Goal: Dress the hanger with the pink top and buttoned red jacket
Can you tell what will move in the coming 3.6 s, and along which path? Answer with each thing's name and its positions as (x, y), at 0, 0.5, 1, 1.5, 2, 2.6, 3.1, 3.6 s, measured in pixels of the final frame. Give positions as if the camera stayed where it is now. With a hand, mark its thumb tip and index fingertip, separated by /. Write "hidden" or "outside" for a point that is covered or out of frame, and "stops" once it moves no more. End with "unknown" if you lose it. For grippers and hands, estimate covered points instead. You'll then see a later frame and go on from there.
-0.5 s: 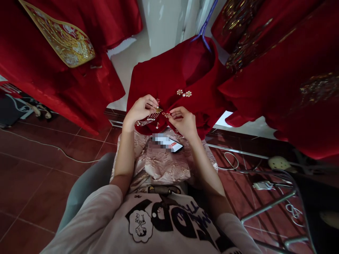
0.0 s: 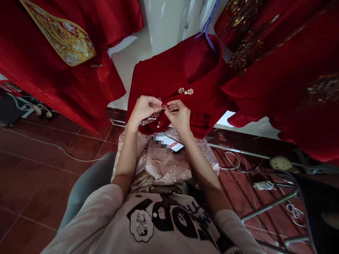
left hand: (159, 110)/(162, 105) (160, 107)/(161, 106) (158, 131)/(161, 128) (159, 128)/(164, 128) (159, 130)/(165, 129) (165, 131)/(164, 131) (162, 129)/(157, 126) (158, 128)/(156, 126)
right hand: (166, 109)/(166, 106) (165, 106)/(166, 104) (175, 126)/(175, 125) (173, 128)/(175, 127) (174, 127)/(179, 124) (168, 127)/(173, 125) (165, 126)/(167, 125) (166, 127)/(165, 128)

